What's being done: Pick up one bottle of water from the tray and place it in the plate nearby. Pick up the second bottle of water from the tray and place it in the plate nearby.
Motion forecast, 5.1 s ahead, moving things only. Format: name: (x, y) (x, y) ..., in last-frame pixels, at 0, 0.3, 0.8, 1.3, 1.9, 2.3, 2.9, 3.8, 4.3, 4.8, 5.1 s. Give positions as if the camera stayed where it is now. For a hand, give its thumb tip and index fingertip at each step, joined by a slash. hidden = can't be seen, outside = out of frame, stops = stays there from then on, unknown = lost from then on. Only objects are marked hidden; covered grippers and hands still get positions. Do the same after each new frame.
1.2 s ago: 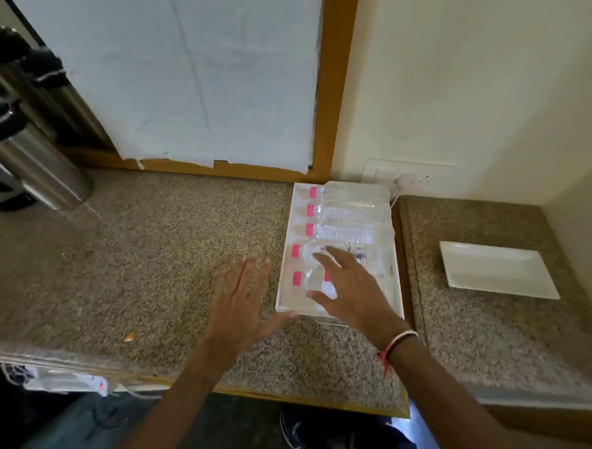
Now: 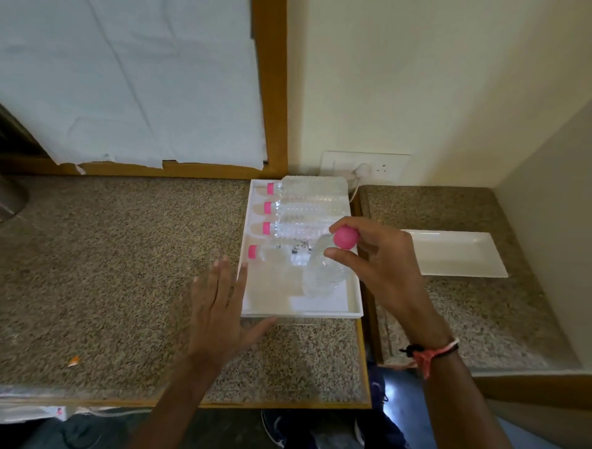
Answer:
clear water bottle with pink cap: (328, 262) (420, 237) (464, 228) (447, 235) (452, 235) stops
clear water bottle with pink cap: (291, 252) (291, 252) (291, 252) (291, 252) (291, 252) (291, 252) (300, 252) (335, 233) (473, 175) (544, 183) (524, 220)
left hand: (275, 318)/(242, 266) (361, 298)/(324, 243) (442, 293)/(397, 253) (430, 301)/(395, 262) (439, 297)/(397, 254) (350, 293)/(307, 245) (248, 329)/(210, 283) (266, 324)/(224, 279) (392, 289)/(343, 236) (444, 293)/(394, 251) (439, 299)/(392, 265)
right hand: (326, 251)/(332, 229) (435, 222)/(442, 198) (478, 218)/(478, 200) (459, 225)/(460, 211) (457, 217)/(467, 187) (382, 214)/(381, 195) (256, 265)/(253, 251) (338, 219)/(338, 198) (493, 154)/(499, 133) (556, 173)/(557, 155) (526, 215)/(524, 198)

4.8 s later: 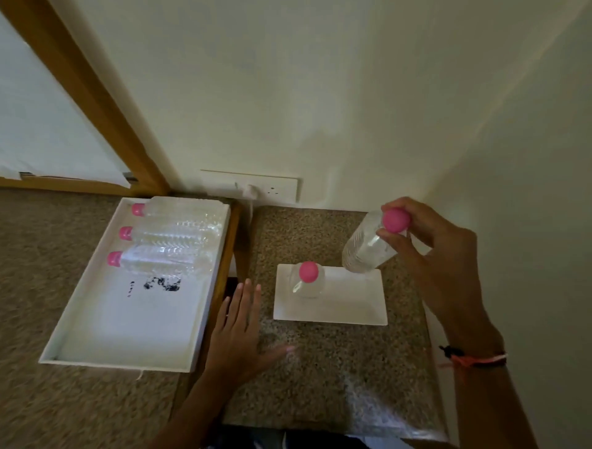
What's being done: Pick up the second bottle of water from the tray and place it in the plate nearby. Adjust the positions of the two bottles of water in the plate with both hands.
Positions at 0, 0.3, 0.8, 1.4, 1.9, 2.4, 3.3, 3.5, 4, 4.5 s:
clear water bottle with pink cap: (306, 281) (306, 281) (306, 281) (306, 281) (306, 281) (306, 281) (306, 281) (321, 280) (316, 280) (315, 278)
clear water bottle with pink cap: (372, 242) (367, 278) (359, 283) (367, 279) (367, 279) (367, 279) (367, 279) (374, 279) (380, 278) (378, 275)
white rectangular plate: (330, 294) (330, 294) (330, 294) (330, 294) (333, 294) (340, 292) stops
left hand: (294, 349)/(258, 291) (300, 351)/(267, 302) (272, 330)/(265, 298) (277, 294)/(276, 274) (284, 293)/(281, 275) (289, 290)/(286, 272) (314, 315)/(307, 267) (334, 315)/(327, 261) (326, 311)/(315, 266) (312, 311)/(304, 265)
right hand: (383, 231)/(387, 208) (368, 273)/(369, 251) (358, 279)/(361, 257) (376, 294)/(381, 292) (380, 308)/(380, 301) (387, 305)/(391, 302) (372, 317)/(382, 276) (352, 312)/(366, 272) (353, 307)/(369, 277) (366, 312)/(373, 270)

